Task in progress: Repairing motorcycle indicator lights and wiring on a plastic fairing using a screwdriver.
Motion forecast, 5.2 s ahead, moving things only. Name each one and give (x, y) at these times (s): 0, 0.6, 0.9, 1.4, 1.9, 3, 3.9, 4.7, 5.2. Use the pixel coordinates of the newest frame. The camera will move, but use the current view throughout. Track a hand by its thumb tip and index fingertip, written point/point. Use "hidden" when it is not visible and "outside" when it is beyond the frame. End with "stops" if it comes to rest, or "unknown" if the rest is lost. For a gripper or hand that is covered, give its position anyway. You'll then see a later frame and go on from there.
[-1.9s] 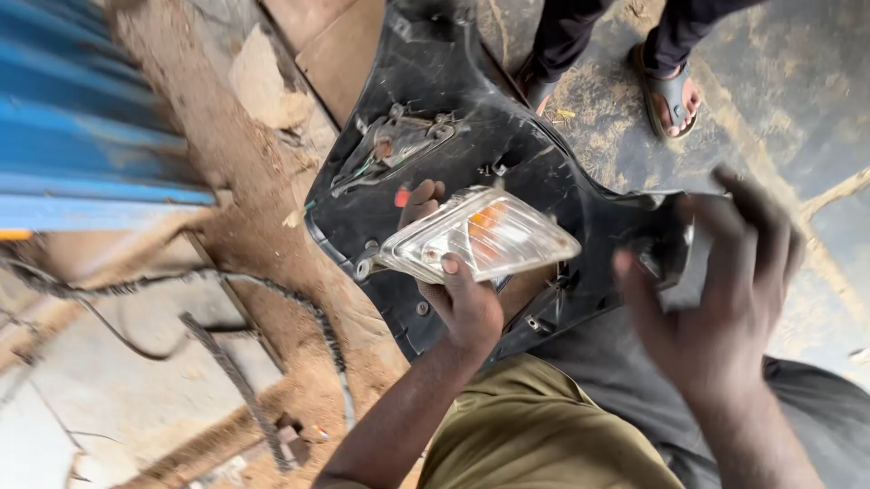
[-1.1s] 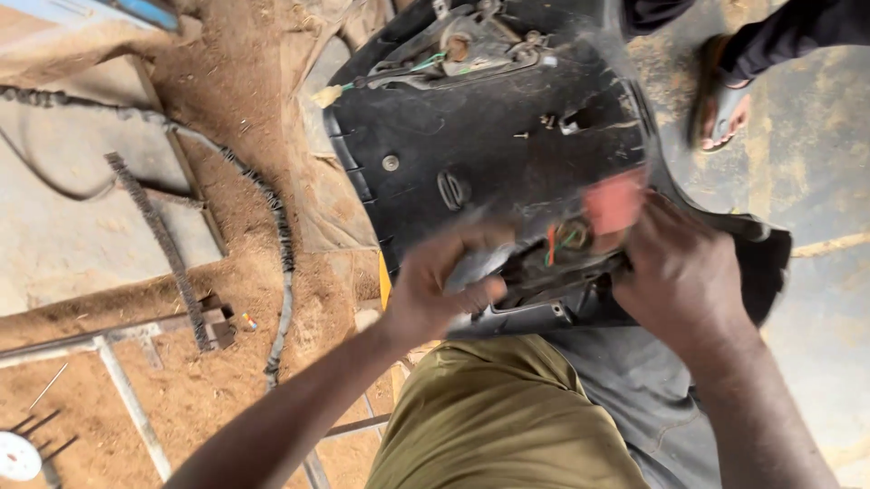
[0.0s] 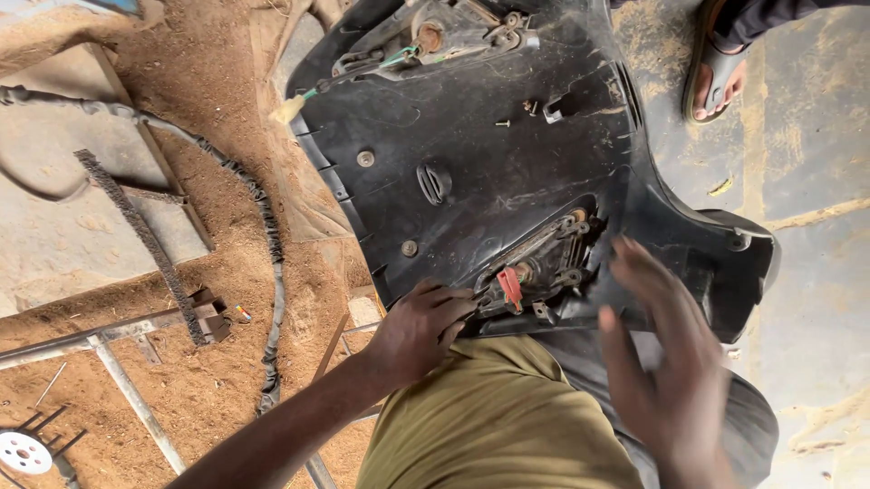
black plastic fairing: (496, 170) (504, 175) (505, 176) (504, 176) (504, 172) (506, 168) (551, 152) (546, 171) (548, 175)
indicator light with red connector: (537, 265) (537, 264) (540, 265) (543, 263) (542, 261) (540, 268) (555, 257) (567, 256) (563, 259)
small metal screw: (529, 106) (521, 108) (520, 109) (518, 108) (519, 104) (534, 103) (554, 86) (448, 317) (442, 312)
small metal screw: (503, 124) (496, 126) (497, 127) (495, 125) (495, 122) (510, 117) hidden (526, 120) (531, 122)
small metal screw: (534, 109) (528, 111) (527, 112) (526, 111) (526, 107) (541, 106) (564, 90) hidden hidden
left hand: (461, 324)/(470, 304) (533, 316)/(531, 236) (526, 298)/(534, 249) (528, 305)/(541, 249) (513, 296)/(532, 250) (419, 297)/(423, 281) (515, 106)/(516, 92) (482, 327)/(466, 320) (474, 311)/(462, 310)
right hand: (608, 307)/(629, 256) (701, 281)/(687, 254) (708, 283)/(695, 256) (710, 279)/(697, 257) (708, 279)/(697, 258) (718, 279)/(737, 236) (734, 260)/(778, 198) (751, 250)/(787, 186) (752, 259)/(788, 200)

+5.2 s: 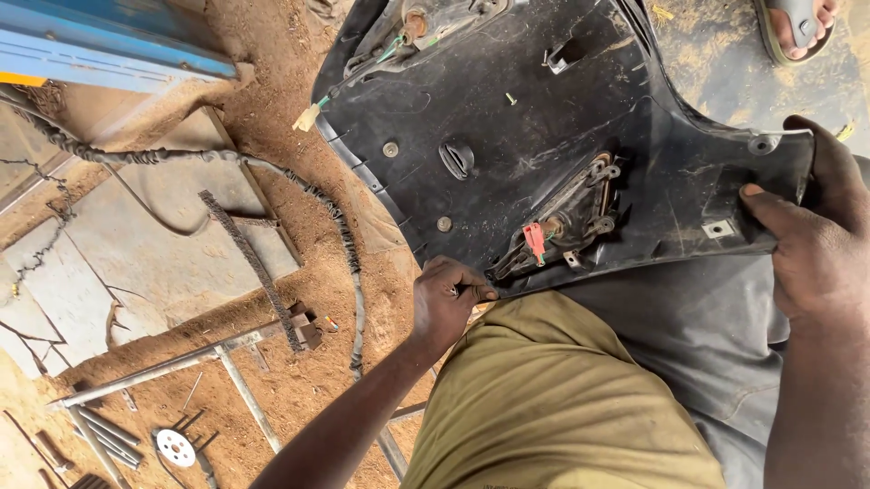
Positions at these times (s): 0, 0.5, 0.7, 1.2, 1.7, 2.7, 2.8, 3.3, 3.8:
black plastic fairing: (527, 141) (531, 138) (532, 137) (535, 135) (537, 134) (554, 132) (556, 131) stops
indicator light with red connector: (564, 223) (566, 221) (565, 221) (566, 219) (568, 220) (571, 222) (571, 222) (594, 201) (599, 195)
small metal screw: (462, 289) (469, 284) hidden hidden hidden (493, 268) (493, 266) hidden hidden
small metal screw: (511, 98) (516, 94) (517, 93) (521, 91) (523, 88) (524, 94) (522, 96) (558, 159) (601, 236)
left hand: (494, 287)/(480, 286) (498, 283)/(475, 282) (495, 279)/(477, 282) (482, 276)/(478, 272) (483, 273)/(477, 272) (527, 109)/(521, 91) (532, 108)/(524, 81) (608, 243)/(603, 226) (604, 245)/(600, 237)
right hand: (754, 191)/(788, 124) (754, 198)/(791, 129) (752, 198)/(793, 130) stops

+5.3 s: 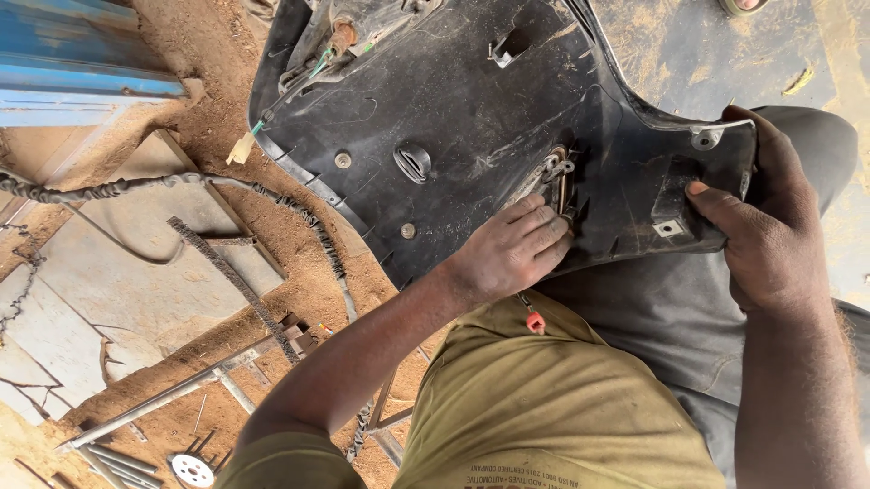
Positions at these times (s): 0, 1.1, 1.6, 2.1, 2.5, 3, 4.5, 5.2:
black plastic fairing: (487, 139) (503, 130) (507, 129) (508, 128) (506, 127) (511, 126) (513, 126) (520, 104)
indicator light with red connector: (541, 194) (535, 219) (540, 225) (539, 226) (537, 227) (542, 224) (541, 227) (524, 228)
small metal screw: hidden (468, 276) (475, 276) (474, 276) (471, 276) (479, 274) (477, 274) (453, 267)
small metal screw: hidden hidden (562, 172) (570, 172) (571, 165) (572, 159) (582, 157) (572, 177)
left hand: (557, 246)/(562, 243) (523, 113)/(524, 114) (565, 185)/(565, 175) (571, 181)/(569, 173) (564, 178)/(568, 170) (557, 176)/(564, 166) (555, 188)/(571, 178) (564, 184)/(592, 166)
right hand: (697, 191)/(730, 112) (709, 196)/(744, 111) (711, 196)/(747, 112) (713, 198)/(751, 113) (710, 198)/(747, 113) (720, 201)/(755, 115) (715, 201)/(747, 126) (705, 241)/(740, 163)

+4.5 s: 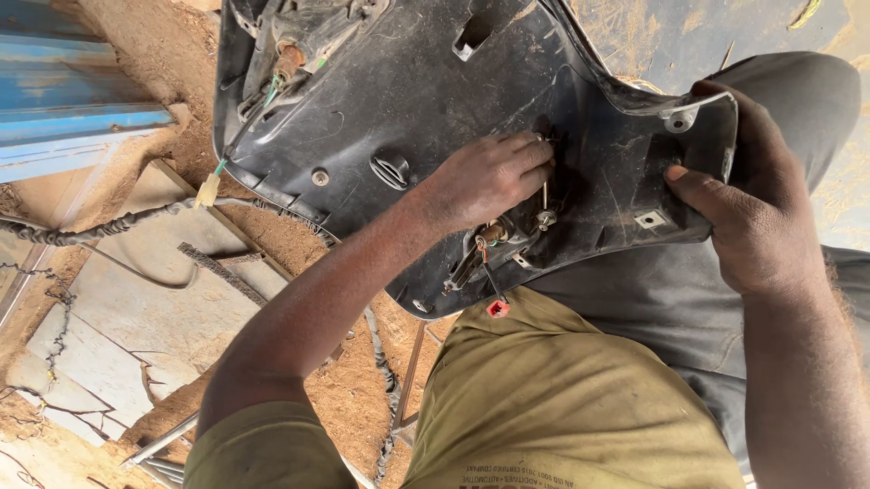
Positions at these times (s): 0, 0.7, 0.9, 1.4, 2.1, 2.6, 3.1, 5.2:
black plastic fairing: (459, 132) (462, 109) (450, 105) (458, 96) (456, 93) (441, 115) (385, 151) hidden
indicator light with red connector: (506, 228) (491, 231) (483, 226) (492, 219) (503, 203) (494, 210) (452, 241) (497, 175)
small metal screw: (449, 285) (423, 282) (404, 276) (411, 269) (429, 245) hidden hidden hidden
small metal screw: (545, 217) (530, 230) (519, 233) (529, 226) (531, 222) (514, 246) (444, 306) hidden
small metal screw: (546, 145) (537, 170) (533, 177) (536, 171) (545, 155) (541, 165) (530, 154) (522, 159)
left hand: (526, 182)/(540, 168) (528, 178)/(550, 156) (521, 187)/(541, 164) (529, 188)/(534, 143) (541, 171)/(554, 134) (536, 184)/(545, 147) (523, 172)/(524, 138) (514, 169)/(515, 148)
right hand: (673, 177)/(696, 92) (668, 220)/(696, 132) (662, 220)/(688, 148) (656, 231)/(678, 165) (644, 238)/(669, 175) (622, 280)/(657, 222) (606, 354)/(601, 338) unknown

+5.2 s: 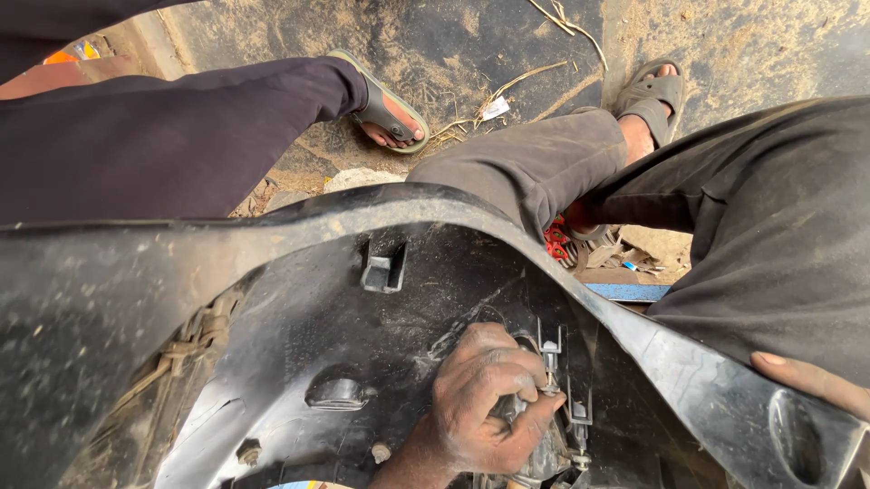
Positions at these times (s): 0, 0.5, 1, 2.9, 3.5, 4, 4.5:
black plastic fairing: hidden hidden (391, 342) (362, 408) (351, 400) (361, 390) (384, 416)
indicator light with red connector: (537, 448) (539, 445) (539, 447) (527, 486) (521, 474) (528, 466) (542, 487)
small metal screw: hidden hidden (594, 440) (589, 436) (583, 424) (592, 417) hidden
small metal screw: (551, 384) (551, 388) (550, 405) hidden (515, 453) (526, 442) hidden
left hand: (552, 396)/(528, 391) (559, 392)/(543, 380) (561, 406)/(542, 386) (532, 404)/(533, 393) (528, 395)/(529, 382) (533, 385)/(539, 374) (545, 407)/(553, 402)

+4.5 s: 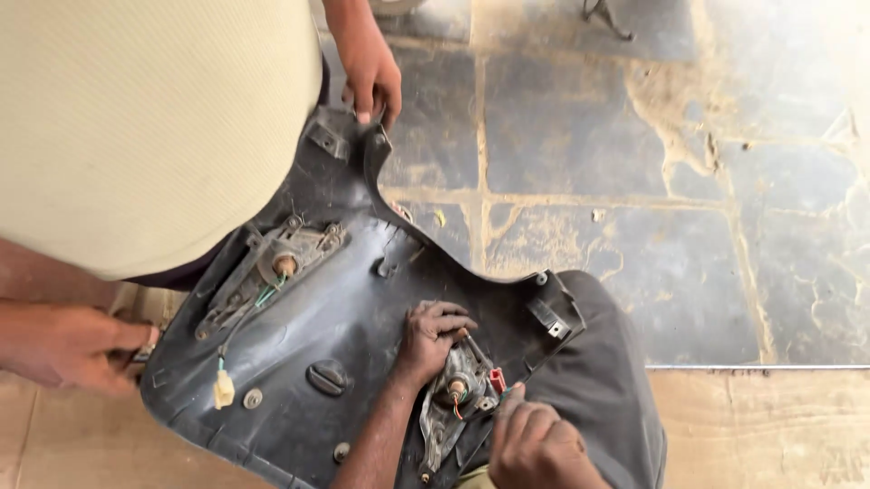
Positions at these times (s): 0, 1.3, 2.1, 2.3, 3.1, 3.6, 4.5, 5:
black plastic fairing: (374, 323) (404, 294) (397, 304) (388, 305) (394, 308) (389, 328) stops
indicator light with red connector: (455, 388) (476, 372) (457, 377) (451, 381) (458, 393) (463, 381) stops
screwdriver with teal handle: (498, 383) (519, 395) (523, 395) (521, 393) (515, 402) (538, 397) (536, 397) (532, 391)
small metal screw: (426, 477) (430, 454) (416, 454) (411, 461) (420, 481) (448, 476) (446, 464) (451, 470)
small metal screw: hidden (493, 317) (477, 327) (467, 331) (472, 340) (477, 331) (473, 319) (469, 322)
left hand: (468, 332)/(474, 322) (488, 319)/(494, 305) (411, 375)/(408, 353) (309, 441)/(276, 426) (337, 453)/(331, 436) (372, 477)/(364, 461) (374, 472)/(363, 455) (373, 474)/(357, 451)
right hand: (534, 406)/(534, 384) (533, 430)/(539, 395) (552, 439)/(565, 410) (558, 447)/(561, 417) (547, 448)/(553, 423) (561, 437)/(561, 401) (564, 417)/(564, 415) (549, 427)/(565, 404)

